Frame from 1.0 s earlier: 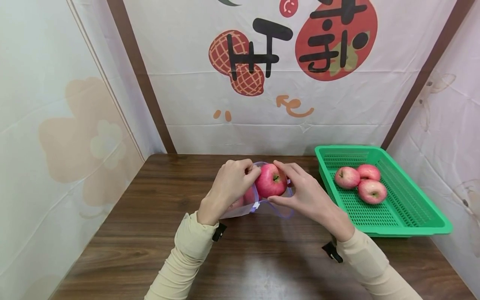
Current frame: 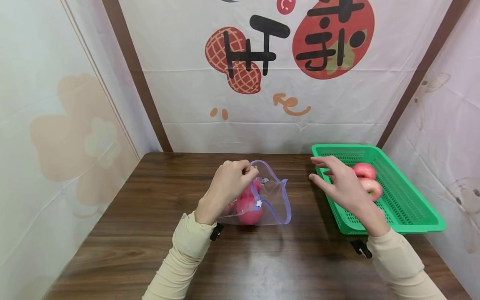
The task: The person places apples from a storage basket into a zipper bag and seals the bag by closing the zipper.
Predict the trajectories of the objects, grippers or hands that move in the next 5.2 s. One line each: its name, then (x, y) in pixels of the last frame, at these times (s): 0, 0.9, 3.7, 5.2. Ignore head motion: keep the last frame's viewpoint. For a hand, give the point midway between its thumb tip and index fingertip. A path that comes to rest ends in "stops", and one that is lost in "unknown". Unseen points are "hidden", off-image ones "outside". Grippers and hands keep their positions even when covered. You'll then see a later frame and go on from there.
red apple: (371, 189) (371, 189) hidden (362, 175)
right hand: (302, 168) (326, 156) unknown

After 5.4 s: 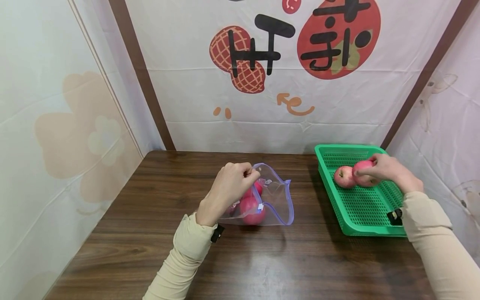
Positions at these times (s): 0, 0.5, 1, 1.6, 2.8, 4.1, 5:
red apple: (365, 173) (356, 163) (345, 158) (330, 159) (290, 173) (270, 201) (270, 201)
right hand: (352, 168) (343, 160) (333, 154) (318, 155) (275, 172) (257, 180) (256, 181)

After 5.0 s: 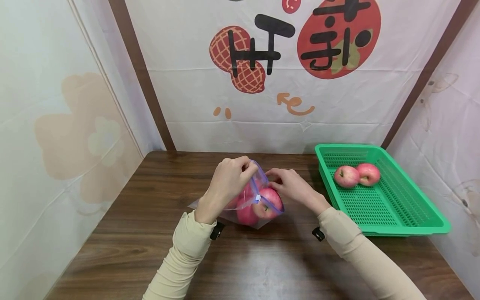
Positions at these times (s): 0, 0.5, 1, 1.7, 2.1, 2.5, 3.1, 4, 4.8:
clear zipper bag with purple trim: (249, 200) (255, 194) (258, 190) stops
right hand: (257, 181) (272, 176) (282, 163) (284, 174) (297, 167) (310, 160) (323, 155) (332, 165) (331, 173)

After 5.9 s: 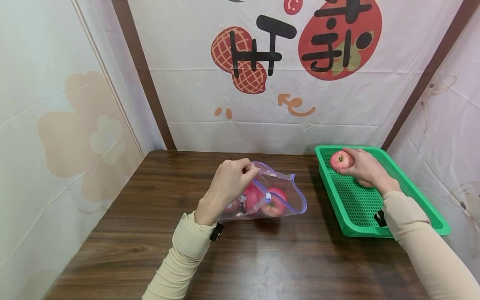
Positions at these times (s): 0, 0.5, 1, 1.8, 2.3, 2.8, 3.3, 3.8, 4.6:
clear zipper bag with purple trim: (260, 195) (261, 196) (261, 195) (261, 195) (260, 195) (260, 198) (257, 200) stops
red apple: (342, 162) (338, 157) (333, 155) (312, 156) (294, 164) (280, 174) (273, 179) (264, 189) hidden
right hand: (329, 161) (325, 156) (319, 153) (300, 155) (284, 164) (270, 174) (262, 179) (252, 191) (275, 177)

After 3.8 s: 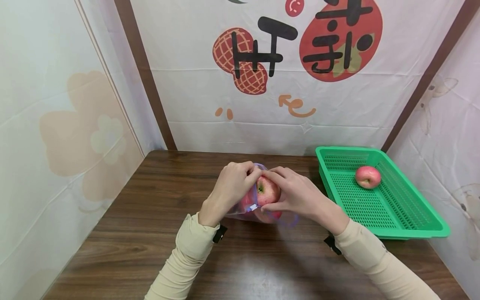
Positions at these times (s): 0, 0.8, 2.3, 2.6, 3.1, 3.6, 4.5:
right hand: (252, 191) (276, 177) (328, 152) (335, 155) (344, 162) (353, 172) (357, 177)

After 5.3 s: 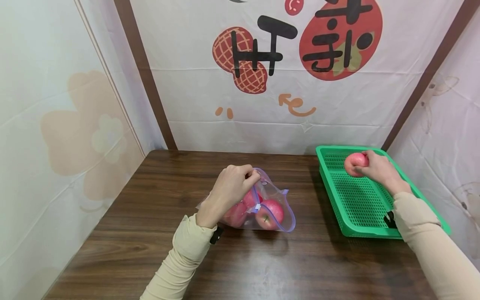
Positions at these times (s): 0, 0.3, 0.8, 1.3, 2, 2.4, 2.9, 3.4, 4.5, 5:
red apple: (357, 164) (353, 161) (344, 157) (329, 157) (302, 169) (287, 180) (273, 191) (268, 198) hidden hidden
right hand: (349, 160) (344, 157) (336, 154) (321, 155) (294, 168) (278, 179) (264, 188) (255, 196) (246, 224) (244, 236)

